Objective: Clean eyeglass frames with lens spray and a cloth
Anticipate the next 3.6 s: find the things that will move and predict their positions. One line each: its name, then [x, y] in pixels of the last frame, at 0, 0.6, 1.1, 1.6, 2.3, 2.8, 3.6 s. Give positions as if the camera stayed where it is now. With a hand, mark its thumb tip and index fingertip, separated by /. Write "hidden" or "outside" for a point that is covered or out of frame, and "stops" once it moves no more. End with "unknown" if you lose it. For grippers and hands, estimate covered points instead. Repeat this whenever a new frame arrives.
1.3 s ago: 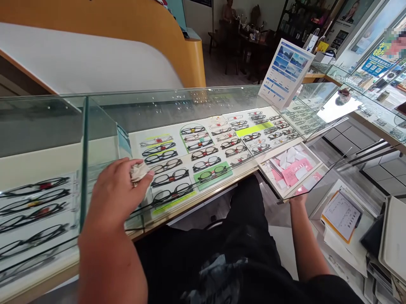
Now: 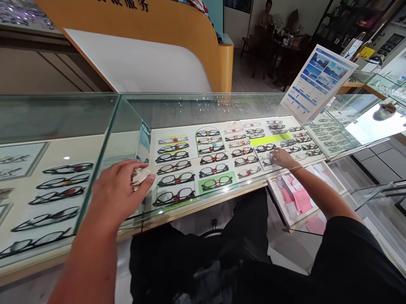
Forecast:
black eyeglasses with red tag in clear wrap: [270, 160] [271, 161] [289, 179] [279, 170] [246, 153] [246, 152] [252, 153]
right hand: [273, 159]/[272, 160] [271, 162]/[272, 162] [290, 182]/[291, 181] [278, 170]/[283, 170] [253, 150]/[252, 147] [255, 149]/[258, 150] [283, 165]/[282, 164]

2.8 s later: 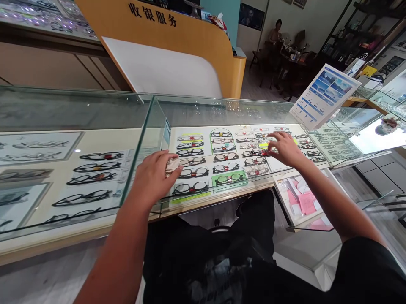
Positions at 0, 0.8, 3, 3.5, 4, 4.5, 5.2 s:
right hand: [267, 151]/[269, 152] [289, 169]/[288, 168] [265, 137]/[268, 137] [256, 138]/[259, 139] [278, 189]/[284, 192] [285, 165]/[289, 169] [266, 141]/[263, 139]

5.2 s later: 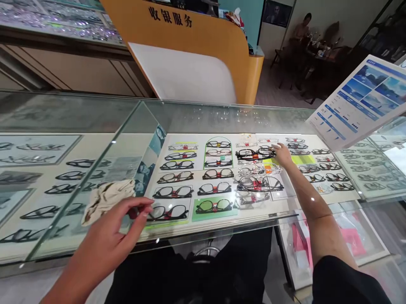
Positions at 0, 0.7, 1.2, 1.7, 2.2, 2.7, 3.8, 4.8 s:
black eyeglasses with orange tag: hidden [280, 151] [304, 186] [348, 253] [273, 134] [258, 135] [254, 135] [254, 135]
left hand: [145, 211]/[148, 204] [155, 210]/[159, 209] [143, 223]/[149, 219] [136, 240]/[149, 226] [136, 235]/[144, 223] [139, 221]/[147, 214] [128, 224]/[138, 221] [145, 215]/[144, 216]
right hand: [274, 155]/[270, 151] [279, 154]/[274, 153] [308, 186]/[304, 188] [341, 243]/[347, 247] [274, 138]/[274, 140] [260, 137]/[258, 138] outside [315, 184]/[313, 193]

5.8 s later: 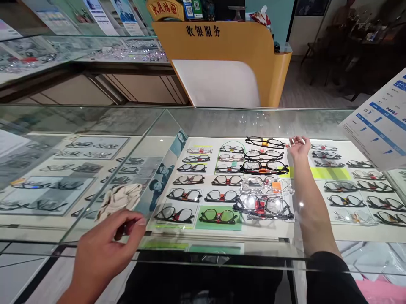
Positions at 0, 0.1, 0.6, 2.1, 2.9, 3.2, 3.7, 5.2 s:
glass-fronted drawer with pink and white cloths: [365, 274] [365, 274] [365, 274] [365, 274] [365, 274] [365, 274] [365, 274] [349, 250]
glass-fronted drawer with pink packets and yellow items: [213, 251] [213, 251] [213, 251] [213, 251] [213, 251] [213, 251] [213, 251] [212, 230]
clear pink eyeglasses: [293, 146] [293, 145] [305, 148] [298, 129] [256, 132] [251, 144] stops
left hand: [138, 217]/[139, 226] [140, 218]/[140, 227] [150, 216]/[150, 222] [145, 229]/[133, 245] [155, 224]/[144, 237] [156, 224]/[145, 237] [153, 233]/[157, 231] [196, 234]/[194, 234]
right hand: [301, 136]/[299, 138] [300, 135]/[298, 137] [313, 139]/[312, 142] [349, 91]/[336, 89] [272, 105]/[268, 111] [265, 106]/[260, 117] [195, 213]/[200, 211] [388, 257]/outside

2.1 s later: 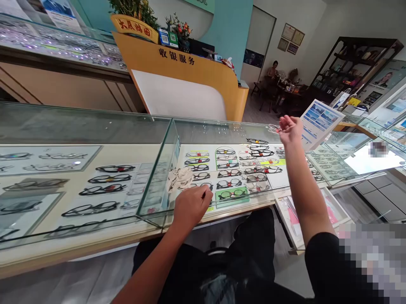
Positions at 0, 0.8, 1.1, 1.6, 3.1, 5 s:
glass-fronted drawer with pink and white cloths: [314, 217] [314, 217] [314, 217] [314, 217] [301, 195] [303, 196]
glass-fronted drawer with pink packets and yellow items: [228, 212] [228, 212] [228, 212] [228, 212] [219, 216] [224, 224]
clear pink eyeglasses: [279, 129] [254, 134] [256, 139] stops
left hand: [207, 189]/[200, 201] [208, 189]/[202, 198] [209, 189]/[203, 198] [208, 194]/[207, 195] [208, 220]/[205, 221] [190, 220]/[177, 197]
right hand: [291, 118]/[287, 117] [258, 121]/[255, 124] [256, 121]/[254, 127] [267, 146]/[264, 150] [312, 179]/[323, 181] [260, 188]/[258, 184]

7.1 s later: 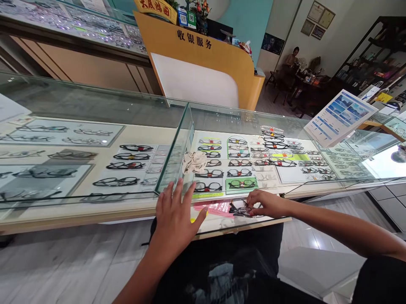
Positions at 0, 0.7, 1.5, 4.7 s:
dark thin-rimmed eyeglasses with red tag: [243, 210] [245, 159] [246, 158] [248, 150]
right hand: [247, 222]/[249, 216] [248, 156]/[247, 158] [248, 158]/[249, 154] unknown

